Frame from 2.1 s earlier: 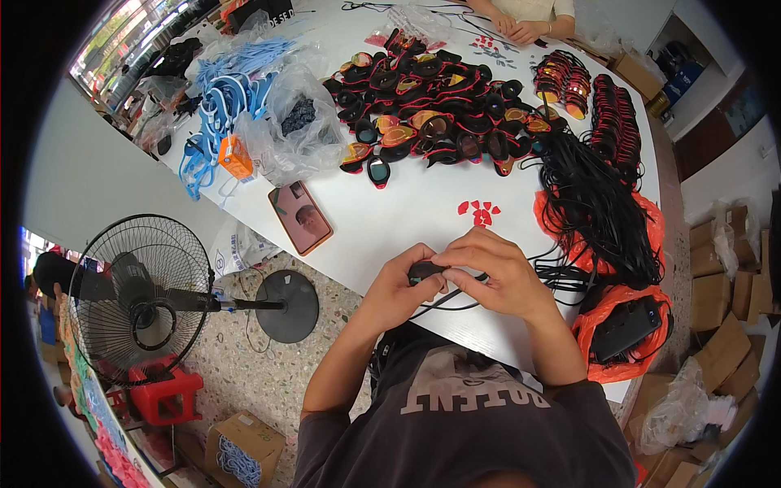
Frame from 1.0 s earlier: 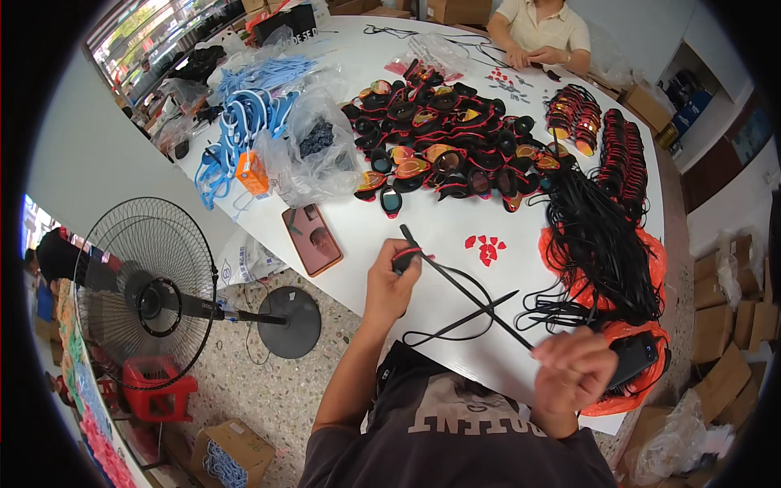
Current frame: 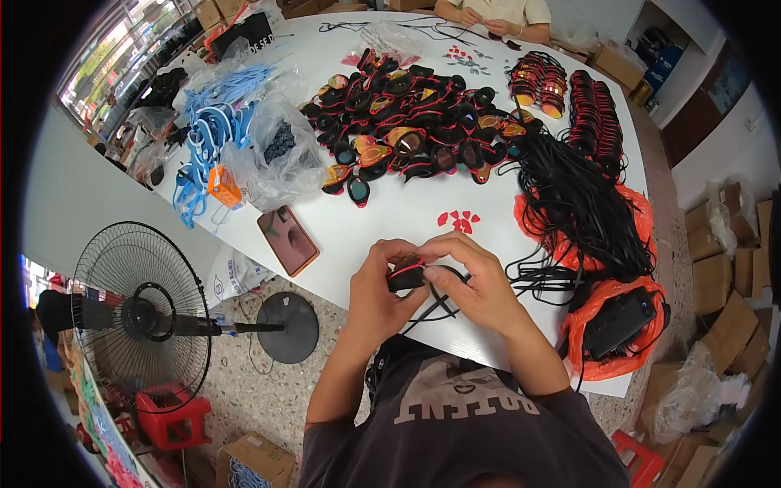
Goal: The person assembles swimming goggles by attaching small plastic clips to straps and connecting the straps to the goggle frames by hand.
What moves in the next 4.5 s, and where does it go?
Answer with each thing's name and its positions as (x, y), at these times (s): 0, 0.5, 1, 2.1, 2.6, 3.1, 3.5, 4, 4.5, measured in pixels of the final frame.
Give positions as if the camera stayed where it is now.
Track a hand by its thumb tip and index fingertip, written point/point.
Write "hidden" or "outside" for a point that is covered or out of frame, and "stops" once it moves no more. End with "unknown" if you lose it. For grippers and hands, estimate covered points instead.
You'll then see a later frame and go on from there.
black and red swimming goggles: (405, 276) (403, 281) (407, 289) (407, 317) (414, 322) (408, 312) (421, 304) (445, 298) (448, 299)
black rubber strap: (439, 303) (441, 301) (451, 278) (452, 282) (457, 272) (478, 262) (494, 268) (437, 248) (431, 245)
small red plastic clip: hidden hidden hidden hidden hidden (416, 266) (423, 261) (433, 259) (441, 262)
left hand: (425, 279)/(409, 250) (423, 283)/(408, 259) (429, 289)/(421, 267) (416, 281)/(424, 260) (427, 273)/(437, 290) (402, 258)/(417, 269) (411, 257)/(422, 256) (422, 258)/(433, 251) (432, 265)/(438, 254)
right hand: (432, 272)/(426, 250) (440, 270)/(441, 265) (443, 288)/(445, 271) (452, 286)/(442, 269) (454, 280)/(453, 261) (536, 251)/(535, 242) (587, 244)/(592, 243) (451, 287)/(460, 286) (446, 276)/(454, 271)

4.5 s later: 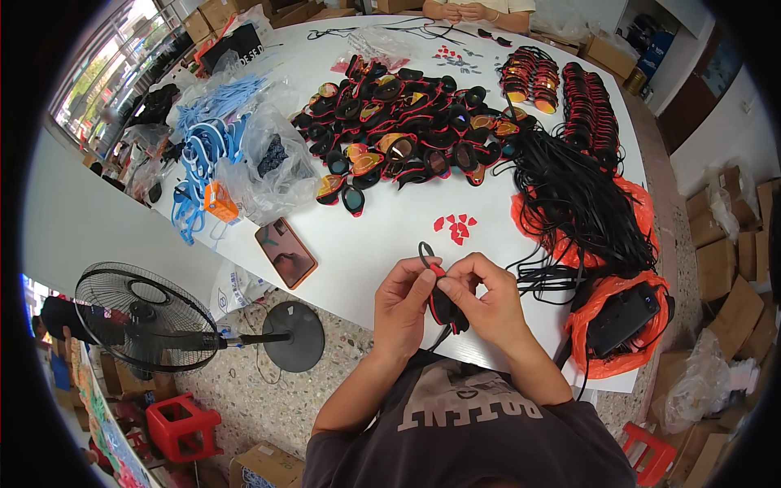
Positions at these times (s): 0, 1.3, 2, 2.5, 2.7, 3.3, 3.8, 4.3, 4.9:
black and red swimming goggles: (445, 306) (458, 325) (463, 347) (459, 346) (461, 348) (449, 346) (469, 346) (441, 317) (430, 318)
black rubber strap: (426, 253) (490, 263) (528, 245) (532, 239) (541, 239) (501, 238) (516, 247) (481, 331) (473, 334)
small red plastic clip: (437, 270) (471, 291) hidden hidden hidden (471, 295) (487, 324) (468, 305) (475, 307)
left hand: (428, 273)/(433, 262) (469, 293)/(472, 290) (478, 319)/(483, 319) (476, 314)/(475, 319) (477, 315)/(472, 321) (461, 295)/(460, 305) (482, 349)/(482, 317) (464, 329)/(441, 284) (450, 330)/(431, 289)
right hand: (443, 283)/(451, 278) (519, 205)/(515, 206) (614, 84)/(606, 87) (625, 81)/(619, 84) (641, 79)/(637, 81) (571, 90)/(568, 92) (546, 144)/(548, 141) (468, 322)/(462, 291) (468, 317)/(469, 298)

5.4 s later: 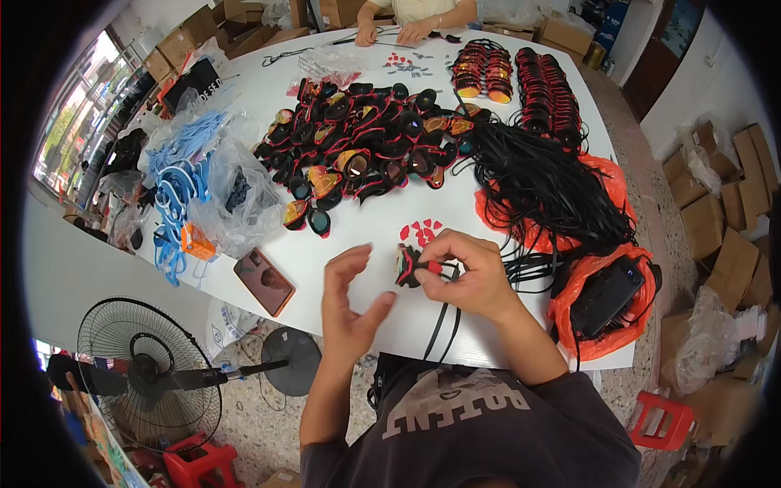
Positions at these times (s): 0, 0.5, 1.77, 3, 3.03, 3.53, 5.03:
black and red swimming goggles: (408, 266) (327, 247) (193, 236) (196, 326) (197, 324) (241, 333) (279, 359)
black rubber strap: (451, 323) (436, 337) (360, 257) (378, 286) (382, 297) (426, 324) (439, 303)
small red plastic clip: (433, 267) (382, 277) (217, 236) (223, 331) (225, 330) (288, 363) (327, 376)
left hand: (392, 291)/(371, 263) (304, 218)/(320, 199) (160, 220)/(166, 208) (170, 316)/(174, 305) (171, 317)/(175, 305) (194, 294)/(209, 275) (230, 323)/(252, 322)
right hand: (420, 276)/(427, 261) (388, 290)/(387, 275) (489, 277)/(479, 275) (612, 212)/(607, 207) (622, 210)/(617, 206) (635, 184)/(634, 183) (558, 155)/(565, 152)

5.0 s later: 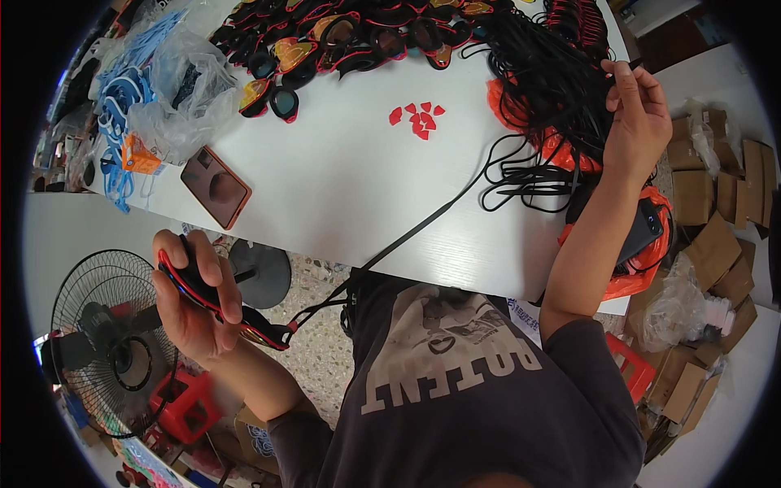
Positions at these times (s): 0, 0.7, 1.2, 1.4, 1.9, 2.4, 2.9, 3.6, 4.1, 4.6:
black and red swimming goggles: (222, 311) (326, 264) (372, 223) (379, 213) (359, 221) (356, 221) (358, 214) (362, 214) stops
black rubber strap: (439, 213) (429, 209) (451, 185) (466, 174) (444, 195) (446, 198) (450, 199) (458, 190) (457, 190) (461, 183)
small red plastic clip: hidden (422, 138) (413, 166) (414, 178) (392, 191) (399, 203) (406, 201) stops
left hand: (150, 269)/(180, 260) (307, 207)/(323, 204) (399, 184)/(384, 166) (414, 190)/(394, 165) (389, 194)/(365, 175) (391, 205)/(367, 180) (398, 204)/(369, 177) (401, 211)/(376, 185) stops
right hand: (621, 65)/(627, 66) (428, 145)/(431, 138) (429, 174)/(434, 164) (425, 187)/(436, 179) (423, 202)/(432, 190) (432, 204)/(441, 197) (420, 211)/(423, 196) (422, 217)/(416, 181) (424, 216)/(421, 189) (427, 214)/(432, 207)

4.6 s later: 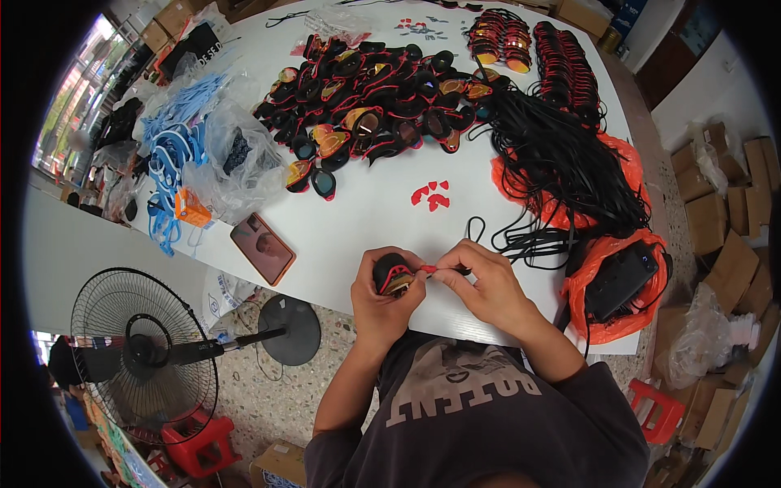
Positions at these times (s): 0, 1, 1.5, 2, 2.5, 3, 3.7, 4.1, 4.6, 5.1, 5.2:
black and red swimming goggles: (393, 276) (408, 288) (413, 289) (387, 278) (395, 266) (368, 254) (356, 259) stops
black rubber strap: (467, 250) (468, 243) (465, 244) (463, 237) (456, 238) (433, 253) (436, 241) (403, 234) (420, 216) (386, 234) (369, 235)
left hand: (423, 273)/(404, 257) (428, 280)/(412, 268) (430, 284)/(419, 272) (417, 275)/(397, 260) (422, 256)/(404, 239) (373, 211)/(360, 196) (433, 247)/(429, 241) (336, 228)/(341, 225) (434, 219)/(448, 199) (290, 194)/(329, 187) (238, 199)/(273, 187)
right hand: (441, 276)/(445, 270) (443, 277)/(440, 270) (443, 283)/(441, 274) (434, 273)/(430, 263) (439, 260)/(438, 258) (457, 230)/(450, 235) (441, 238)/(439, 252) (454, 236)/(454, 251) (443, 217)/(427, 223) (441, 238)/(437, 257) (444, 244)/(442, 262)

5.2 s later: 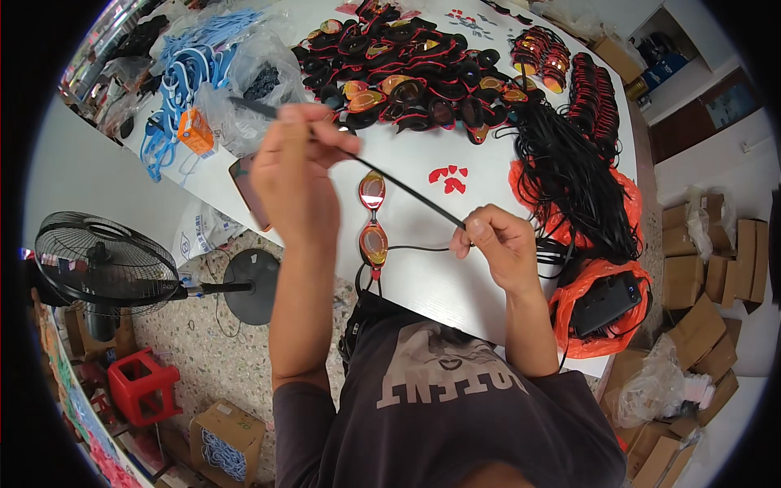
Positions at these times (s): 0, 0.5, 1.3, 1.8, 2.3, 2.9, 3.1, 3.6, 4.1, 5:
black and red swimming goggles: (372, 217) (372, 217) (372, 217) (372, 217) (372, 217) (372, 217) (372, 217) (372, 217) (372, 217) (353, 214)
black rubber strap: (409, 190) (388, 191) (423, 203) (400, 202) (403, 196) (414, 199) (453, 207) (456, 223) (471, 211) (531, 202)
small red plastic clip: hidden hidden hidden hidden (429, 222) (464, 262) (464, 262) (464, 262) (464, 262) (462, 232)
left hand: (280, 112)/(320, 113) (295, 131)/(332, 120) (392, 176)/(412, 183) (335, 154)/(361, 148) (382, 172)/(400, 164) (423, 206)/(442, 202) (457, 233)/(468, 230) (460, 239)/(467, 236) (462, 248)/(468, 240) (372, 179)/(359, 150)
right hand: (472, 221)/(463, 239) (440, 221)/(432, 239) (451, 206)/(438, 224) (439, 215)/(426, 234) (440, 218)/(418, 223) (466, 195)/(437, 198) (480, 174)/(451, 166) (502, 156)/(482, 147) (482, 177)/(473, 158) (591, 166)/(622, 138)

